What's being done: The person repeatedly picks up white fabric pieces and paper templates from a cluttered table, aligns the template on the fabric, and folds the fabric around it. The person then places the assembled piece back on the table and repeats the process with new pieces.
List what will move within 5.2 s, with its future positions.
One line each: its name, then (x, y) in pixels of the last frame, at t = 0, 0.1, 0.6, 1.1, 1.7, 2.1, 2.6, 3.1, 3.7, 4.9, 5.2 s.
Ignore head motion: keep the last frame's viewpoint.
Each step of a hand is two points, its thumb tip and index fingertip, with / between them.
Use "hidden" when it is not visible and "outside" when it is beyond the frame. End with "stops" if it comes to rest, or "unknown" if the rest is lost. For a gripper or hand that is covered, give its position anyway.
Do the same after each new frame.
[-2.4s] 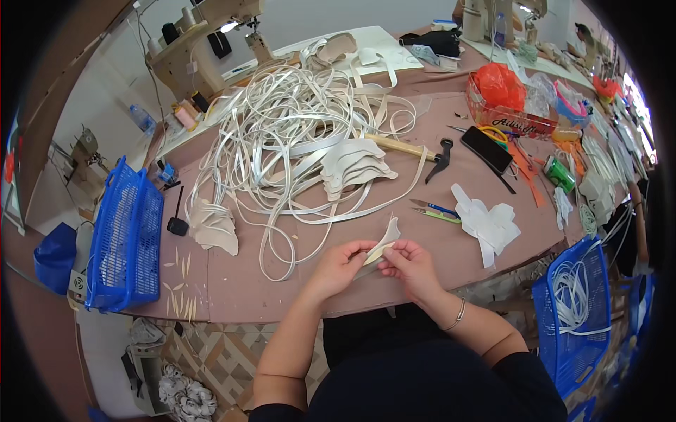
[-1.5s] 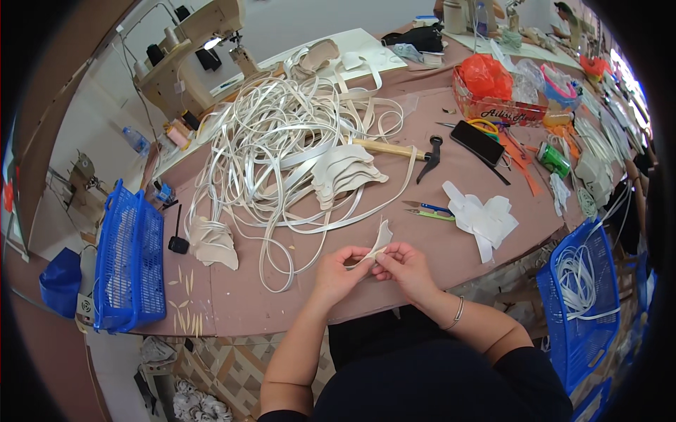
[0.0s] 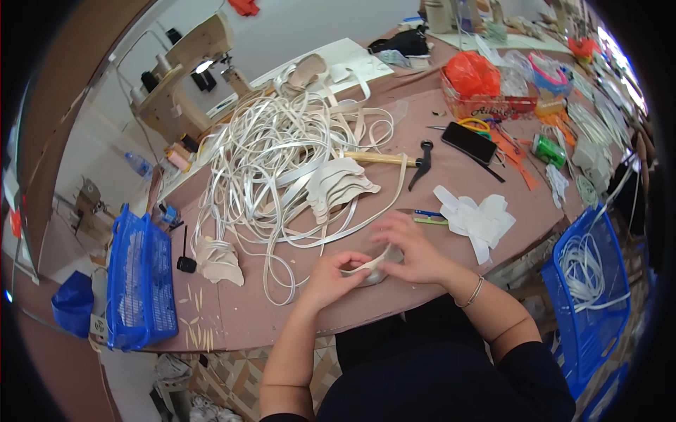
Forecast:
cream-white fabric shoe piece: (374, 267) (366, 270) (327, 259) (336, 250) (341, 260) (334, 262) (327, 266) (322, 275) (372, 264) stops
white paper template: hidden hidden hidden hidden hidden hidden hidden hidden (465, 218) (523, 184) (470, 206)
left hand: (367, 273)/(365, 261) (369, 266)/(363, 249) (350, 255)/(341, 248) (362, 254)/(358, 251) (359, 252)/(355, 250) (362, 254)/(358, 253) (364, 259)/(357, 256) (354, 254)/(330, 232) (336, 266)/(310, 256) (438, 193)/(427, 180) (458, 216)/(455, 203)
right hand: (384, 257)/(378, 240) (383, 272)/(377, 259) (373, 253)/(373, 246) (374, 249)/(375, 241) (375, 261)/(374, 250) (378, 261)/(378, 251) (378, 266)/(376, 256) (375, 263)/(374, 256) (457, 196)/(457, 198) (548, 191)/(545, 183) (497, 197)/(492, 189)

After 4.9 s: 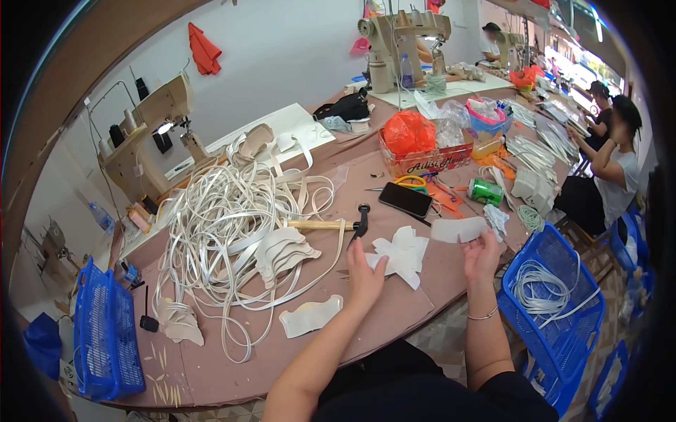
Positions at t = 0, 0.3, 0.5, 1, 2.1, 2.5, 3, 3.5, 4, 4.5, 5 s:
cream-white fabric shoe piece: (312, 315) (312, 315) (312, 315) (312, 315) (299, 322) (297, 321) (286, 309) (279, 310) (277, 308) (265, 305) (262, 308)
white paper template: (458, 229) (404, 259) (388, 261) (373, 296) (377, 280) (357, 274) (322, 301) (318, 305) (324, 299) (311, 310) (307, 308)
left hand: (375, 251)/(364, 241) (394, 271)/(390, 258) (379, 275)/(374, 259) (282, 274)/(293, 277) (291, 306)/(292, 301) (305, 318)/(305, 306) (304, 315)/(305, 298) (303, 323)/(302, 304) (296, 318)/(293, 300) (296, 323)/(290, 305) (296, 325)/(292, 308)
right hand: (485, 230)/(481, 223) (430, 248)/(424, 241) (402, 259)/(402, 248) (382, 274)/(378, 258) (385, 274)/(381, 266) (364, 278)/(361, 271) (328, 302)/(321, 288) (323, 307)/(318, 292) (352, 303)/(328, 295) (316, 314)/(316, 304) (311, 311)/(313, 303)

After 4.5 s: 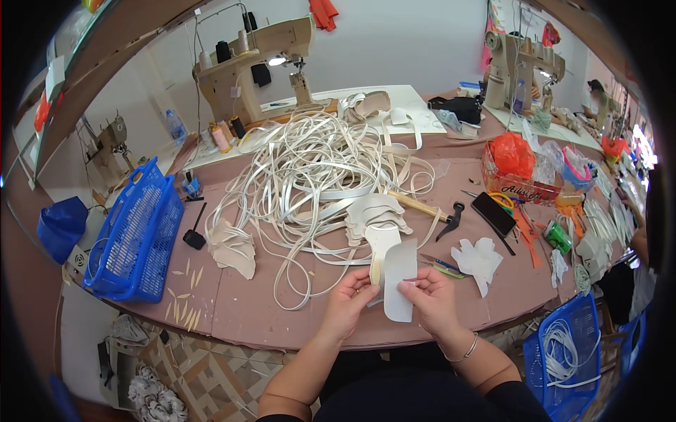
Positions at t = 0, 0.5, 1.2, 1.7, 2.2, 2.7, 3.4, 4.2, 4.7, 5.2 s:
cream-white fabric shoe piece: (379, 258) (378, 260) (378, 260) (373, 261) (363, 253) (376, 249) (366, 251) (386, 279) (388, 283) (387, 275)
white paper template: (399, 281) (396, 277) (396, 278) (391, 282) (379, 270) (387, 271) (383, 268) (389, 279) (392, 282) (393, 274)
left hand: (376, 288)/(376, 269) (377, 291)/(378, 273) (378, 291)/(380, 275) (383, 290)/(378, 273) (376, 276)/(368, 262) (378, 274)/(372, 253) (382, 265)/(368, 250) (384, 272)/(382, 263) (384, 274)/(380, 269) (389, 281)/(391, 270)
right hand: (403, 286)/(406, 276) (400, 281)/(402, 275) (400, 281)/(402, 275) (394, 287)/(398, 280) (389, 288)/(396, 275) (396, 276)/(404, 264) (392, 282)/(399, 272) (392, 272)/(393, 260) (392, 266)/(391, 259) (397, 260)/(398, 247)

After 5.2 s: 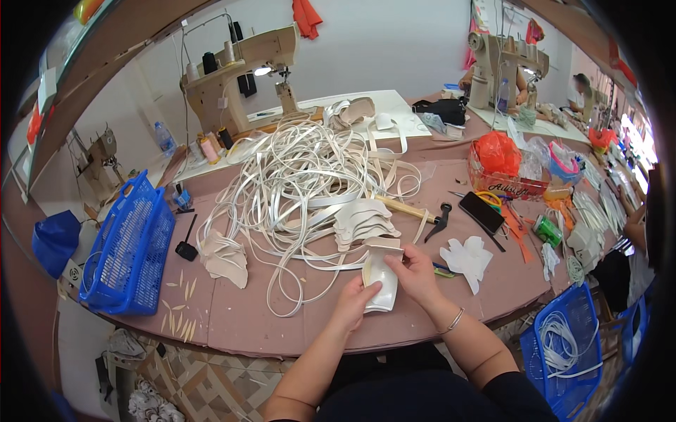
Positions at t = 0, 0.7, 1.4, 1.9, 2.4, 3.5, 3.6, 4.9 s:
cream-white fabric shoe piece: (378, 277) (392, 270) (404, 252) (386, 267) (385, 267) (380, 281) (382, 280) (387, 271)
white paper template: (383, 276) (396, 267) hidden hidden hidden hidden hidden hidden
left hand: (380, 283)/(382, 273) (376, 281)/(375, 278) (353, 281)/(360, 257) (376, 285)/(369, 272) (381, 286)/(375, 276) (355, 255)/(366, 251) (356, 257)/(366, 253) (387, 283)/(379, 263)
right hand: (387, 262)/(387, 250) (391, 266)/(393, 261) (404, 275)/(405, 266) (394, 276)/(392, 277) (393, 278)/(390, 283) (403, 270)/(400, 278) (405, 268)/(401, 277) (413, 261)/(405, 267)

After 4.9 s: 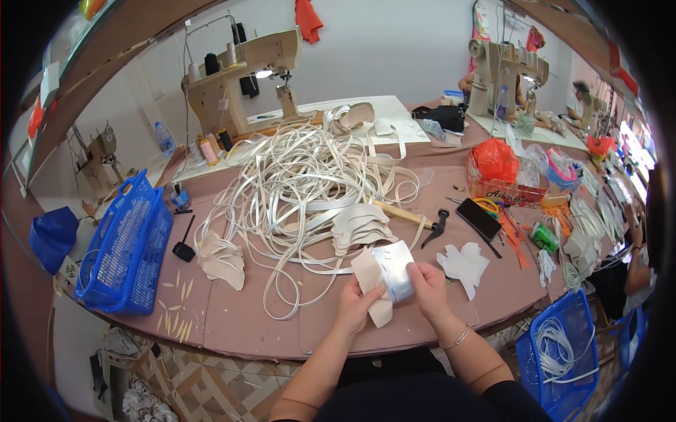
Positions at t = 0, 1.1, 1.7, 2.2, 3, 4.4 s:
cream-white fabric shoe piece: (383, 276) (364, 277) (387, 286) (378, 288) (375, 284) (367, 286)
left hand: (383, 288)/(375, 268) (362, 283)/(348, 254) (371, 310)/(379, 301) (372, 286)/(369, 285) (370, 301)/(363, 271) (361, 300)/(347, 283)
right hand: (409, 267)/(401, 272) (406, 272)/(413, 254) (398, 301)/(396, 295) (384, 292)/(390, 285) (382, 287)/(390, 283) (370, 294)/(378, 286)

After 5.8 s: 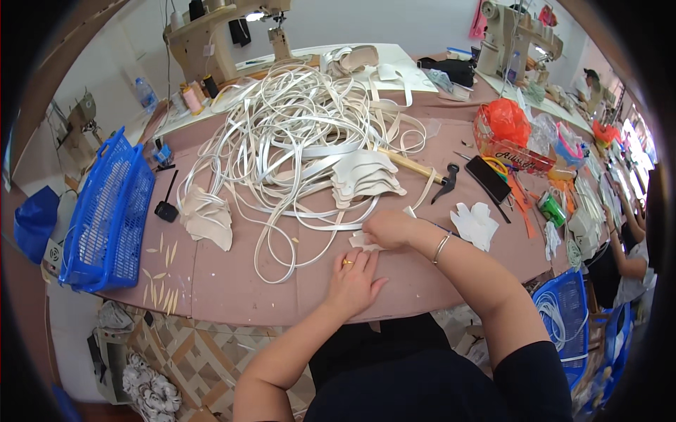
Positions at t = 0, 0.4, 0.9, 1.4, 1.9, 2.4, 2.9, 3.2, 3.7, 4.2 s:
cream-white fabric shoe piece: (367, 239) (373, 237) (374, 238) (373, 236) (377, 236) (378, 236) (383, 239) (384, 236) (383, 236) (394, 235)
left hand: (384, 279)/(376, 253) (386, 275)/(377, 250) (387, 277)/(378, 251) (399, 279)/(387, 251) (400, 279)/(386, 250) (403, 280)/(392, 250) (405, 274)/(396, 250) (403, 272)/(396, 249) (406, 270)/(401, 247) (414, 269)/(407, 246)
right hand: (368, 243)/(374, 237) (389, 248)/(389, 238) (386, 243)/(394, 234) (384, 242)/(392, 234) (397, 240)/(396, 231) (394, 238)/(396, 229) (399, 239)/(399, 229) (402, 238)/(408, 231) (396, 230)/(402, 228) (420, 265)/(422, 245)

